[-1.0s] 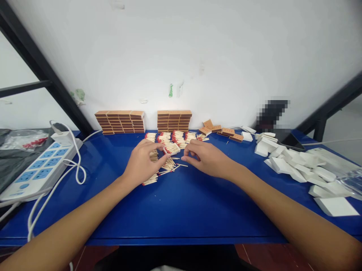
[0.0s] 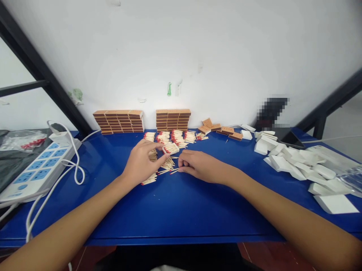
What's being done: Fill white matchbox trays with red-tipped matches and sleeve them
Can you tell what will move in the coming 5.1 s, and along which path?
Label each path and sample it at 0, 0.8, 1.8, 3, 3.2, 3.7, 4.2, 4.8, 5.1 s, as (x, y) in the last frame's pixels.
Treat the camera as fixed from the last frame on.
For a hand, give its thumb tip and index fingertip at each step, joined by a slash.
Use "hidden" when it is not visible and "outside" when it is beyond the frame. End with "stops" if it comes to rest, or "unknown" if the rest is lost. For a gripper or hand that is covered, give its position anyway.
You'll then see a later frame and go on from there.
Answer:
white matchbox tray filled with matches: (171, 148) (176, 154) (178, 156) (178, 156) (178, 156) (169, 146) (171, 148) (177, 155) (178, 157)
left hand: (169, 154)/(165, 150) (173, 160)/(172, 151) (174, 162)/(172, 152) (173, 162)/(173, 152) (174, 162)/(174, 153) (168, 151)/(164, 145) (169, 153)/(166, 146) (172, 162)/(173, 153) (174, 163)/(173, 153)
right hand: (181, 169)/(182, 169) (186, 150)/(188, 152) (186, 151)/(187, 153) (185, 150)/(186, 151) (184, 151)/(185, 154) (174, 168)/(176, 166) (182, 162)/(185, 165) (186, 154)/(187, 157) (185, 155)/(185, 155)

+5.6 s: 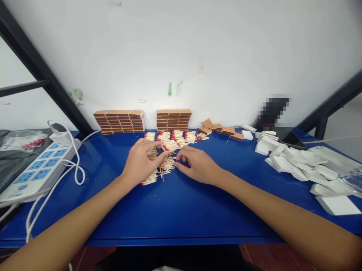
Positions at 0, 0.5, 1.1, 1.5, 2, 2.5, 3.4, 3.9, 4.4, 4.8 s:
white matchbox tray filled with matches: (170, 146) (171, 148) (170, 148) (177, 157) (176, 156) (174, 152) (172, 150) (174, 155) (176, 158) (176, 159)
left hand: (170, 152)/(165, 146) (169, 153)/(166, 146) (168, 153)/(164, 147) (174, 162)/(173, 153) (174, 162)/(172, 152) (172, 158)/(169, 151) (171, 157)/(167, 151) (174, 161)/(170, 153) (175, 163)/(173, 154) (174, 164)/(173, 155)
right hand: (178, 163)/(179, 162) (178, 159)/(179, 159) (190, 149)/(192, 152) (184, 153)/(185, 155) (183, 154)/(184, 155) (184, 162)/(184, 162) (180, 159)/(183, 162) stops

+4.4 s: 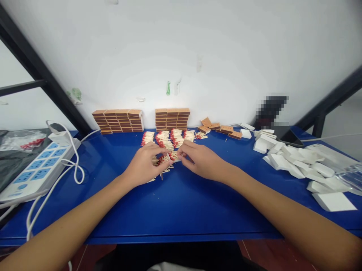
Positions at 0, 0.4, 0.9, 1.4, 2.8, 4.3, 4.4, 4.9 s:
white matchbox tray filled with matches: (175, 157) (175, 158) (175, 157) (176, 159) (178, 160) (178, 157) (177, 157) (169, 146)
brown matchbox sleeve: (204, 129) (204, 129) (204, 129) (204, 129) (204, 129) (205, 130) (204, 129) (186, 143)
left hand: (173, 162)/(172, 153) (173, 163)/(172, 154) (173, 162)/(172, 154) (173, 164)/(173, 157) (173, 166)/(174, 156) (173, 163)/(173, 154) (173, 163)/(172, 155) (167, 152)/(164, 146)
right hand: (182, 158)/(180, 160) (181, 157)/(180, 160) (182, 157)/(182, 158) (182, 159)/(176, 162) (184, 158)/(185, 159) (204, 130)/(211, 132) (203, 130)/(210, 133) (191, 150)/(194, 141)

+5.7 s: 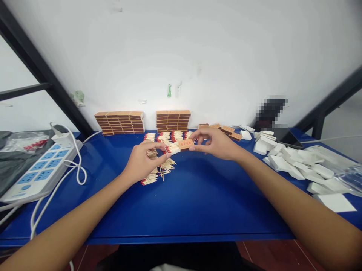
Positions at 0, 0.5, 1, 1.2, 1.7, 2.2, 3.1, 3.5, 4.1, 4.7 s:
white matchbox tray filled with matches: (173, 148) (172, 150) (169, 160) hidden hidden hidden hidden hidden hidden hidden
brown matchbox sleeve: (186, 144) (182, 147) (179, 157) (190, 139) (177, 120) (147, 127) (148, 131) stops
left hand: (171, 154)/(167, 149) (173, 156)/(170, 149) (177, 166)/(173, 153) (172, 154)/(170, 150) (170, 155)/(171, 154) (170, 157)/(171, 155) (170, 158)/(172, 156) (170, 158)/(172, 158) (171, 160)/(173, 159) (172, 160)/(174, 160)
right hand: (190, 149)/(190, 141) (187, 154)/(188, 144) (185, 163)/(182, 153) (191, 143)/(195, 137) (175, 123)/(183, 120) (147, 125)/(152, 123) (150, 131)/(154, 130) (149, 130)/(152, 129) (157, 132)/(157, 135) (155, 135)/(151, 135)

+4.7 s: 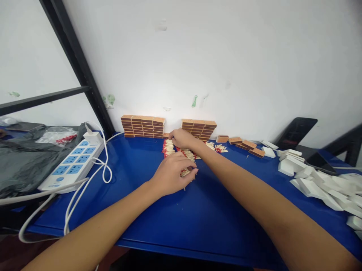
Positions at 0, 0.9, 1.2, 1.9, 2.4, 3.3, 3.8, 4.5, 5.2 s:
white matchbox tray: (269, 152) (269, 152) hidden hidden hidden hidden (207, 173) (205, 175) (204, 175)
left hand: (197, 170)/(198, 170) (196, 169)/(198, 169) (193, 164)/(193, 165) (189, 160)/(191, 160) (189, 160)/(190, 160) (193, 164)/(194, 164) (201, 181)/(201, 170) (199, 180)/(201, 170) (199, 179)/(197, 171)
right hand: (174, 140)/(170, 140) (204, 133)/(202, 136) (236, 135)/(236, 136) (245, 141)/(251, 141) (252, 141)/(258, 141) (255, 133)/(261, 132) (208, 177)/(209, 173) (205, 158)/(208, 159) (209, 159)/(212, 161)

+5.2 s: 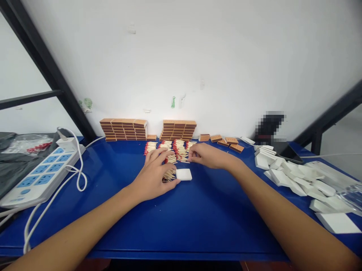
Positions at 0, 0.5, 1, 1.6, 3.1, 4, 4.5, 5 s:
white matchbox tray: (184, 175) (179, 169) stops
right hand: (190, 159)/(193, 161) (186, 170)/(187, 171) (185, 165)/(185, 169) (190, 164)/(190, 165) (189, 159)/(192, 162) (186, 160)/(190, 163) (189, 161)/(189, 163) (189, 162)/(189, 164)

